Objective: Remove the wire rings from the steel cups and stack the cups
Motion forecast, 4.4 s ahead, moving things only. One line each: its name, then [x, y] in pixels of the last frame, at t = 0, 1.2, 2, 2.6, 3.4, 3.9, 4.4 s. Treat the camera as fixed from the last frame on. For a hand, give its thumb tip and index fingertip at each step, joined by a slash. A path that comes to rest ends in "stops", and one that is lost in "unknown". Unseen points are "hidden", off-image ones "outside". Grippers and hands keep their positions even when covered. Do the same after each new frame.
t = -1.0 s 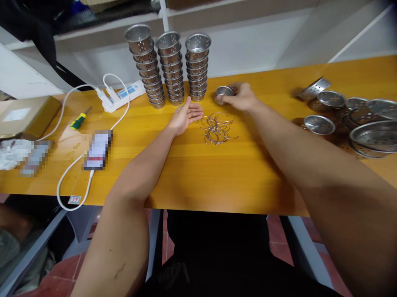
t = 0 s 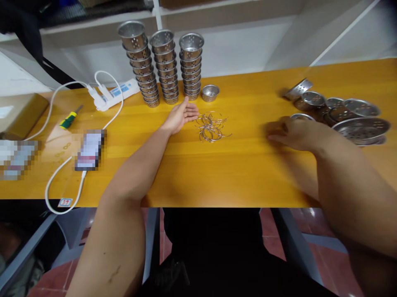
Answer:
perforated steel cup: [300, 121] [189, 111] [191, 113] [192, 113] [193, 112] [213, 87] [213, 86]
wire ring: hidden hidden hidden [197, 115] [206, 115] hidden hidden
right hand: [270, 136]/[277, 130] [192, 125]/[190, 118] [191, 129]/[189, 123] [190, 122]/[200, 123] [193, 124]/[199, 117] [201, 98]/[211, 76] [206, 93]/[212, 85]

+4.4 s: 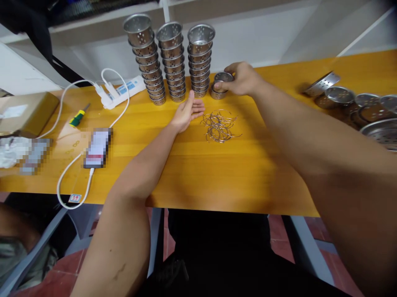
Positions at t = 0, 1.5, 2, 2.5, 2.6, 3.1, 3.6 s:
perforated steel cup: [336, 98] hidden hidden [312, 86] [290, 84] [200, 106] [200, 107]
left hand: [192, 85]/[201, 102] [198, 85]/[204, 104] [198, 87]/[203, 105] [198, 85]/[203, 105] [200, 86]/[203, 105] [206, 95]/[205, 101] [201, 92]/[202, 105]

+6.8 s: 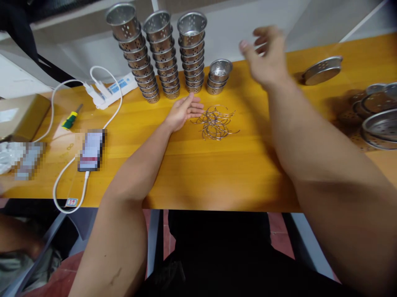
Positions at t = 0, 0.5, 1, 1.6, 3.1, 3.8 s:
perforated steel cup: [322, 71] [323, 57] [324, 46] [196, 107] [196, 105] [195, 102]
wire ring: hidden hidden hidden hidden [201, 100] [211, 99]
left hand: [195, 82]/[200, 101] [194, 81]/[200, 101] [196, 82]/[200, 101] [194, 84]/[200, 98] [196, 88]/[199, 97] [191, 83]/[197, 93]

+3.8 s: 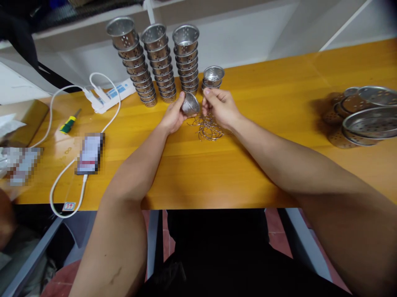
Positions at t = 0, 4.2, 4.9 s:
perforated steel cup: [190, 105] [215, 68] [215, 68]
perforated steel cup: [370, 123] hidden [190, 98]
left hand: [187, 89]/[193, 98] [194, 90]/[195, 106] [186, 90]/[189, 93]

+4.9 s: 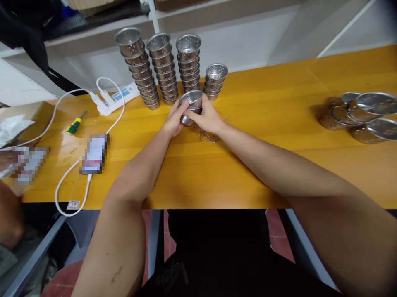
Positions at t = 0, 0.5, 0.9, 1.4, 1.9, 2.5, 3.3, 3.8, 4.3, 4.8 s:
perforated steel cup: [192, 101] [193, 101] [193, 106] [195, 104] [197, 102] [200, 106] [193, 100] [199, 103] [209, 85] [218, 69]
perforated steel cup: [189, 113] [188, 112] [190, 116] [189, 108] [191, 107] [194, 110] [187, 105] [194, 109] stops
perforated steel cup: [187, 120] [184, 120] [187, 122] [184, 111] [187, 112] [189, 113] [182, 109] [190, 114] [186, 111] [187, 111]
wire ring: hidden hidden hidden hidden hidden [203, 102] [207, 111] hidden hidden hidden
left hand: [188, 93]/[191, 97] [187, 93]/[192, 100] [197, 104]/[193, 102] [201, 111]/[195, 98] [202, 116]/[196, 92] [201, 117]/[196, 97] [197, 110]/[186, 92] [206, 114]/[197, 94] [200, 108]/[190, 91] [198, 106]/[191, 92]
right hand: [177, 110]/[184, 98] [190, 102]/[189, 91] [187, 113]/[188, 114] [191, 117]/[193, 111] [195, 110]/[201, 110] [191, 98]/[207, 107] [196, 107]/[209, 108] [195, 110]/[200, 101] unknown

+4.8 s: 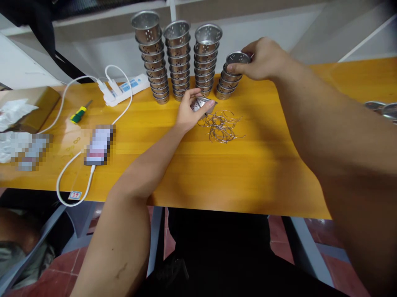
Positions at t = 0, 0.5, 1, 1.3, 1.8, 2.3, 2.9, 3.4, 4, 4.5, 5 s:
perforated steel cup: [202, 104] [201, 104] [205, 106] [208, 109] [210, 110] [204, 101] [216, 97] [241, 54] [239, 49] stops
perforated steel cup: [196, 107] [195, 107] [199, 116] [199, 117] [198, 118] [195, 112] [202, 112] [195, 110] [200, 109] [197, 113] [204, 116]
wire ring: hidden hidden hidden [216, 107] [230, 102] [215, 115] hidden hidden hidden hidden hidden
left hand: [209, 103]/[202, 87] [207, 105]/[199, 90] [209, 106]/[205, 98] [211, 102]/[210, 104] [209, 100]/[210, 104] [201, 88]/[201, 95] [207, 89]/[206, 97] [187, 81]/[203, 99] [199, 88]/[202, 97] [195, 83]/[205, 103] [208, 89]/[208, 106]
right hand: [229, 71]/[238, 70] [207, 110]/[211, 104] [204, 119]/[213, 116] [212, 122]/[221, 114] [228, 90]/[227, 100] [207, 115]/[213, 110] [216, 106]/[214, 83] [229, 63]/[239, 57] [210, 104]/[210, 83] [198, 131]/[195, 125] [197, 119]/[216, 124]

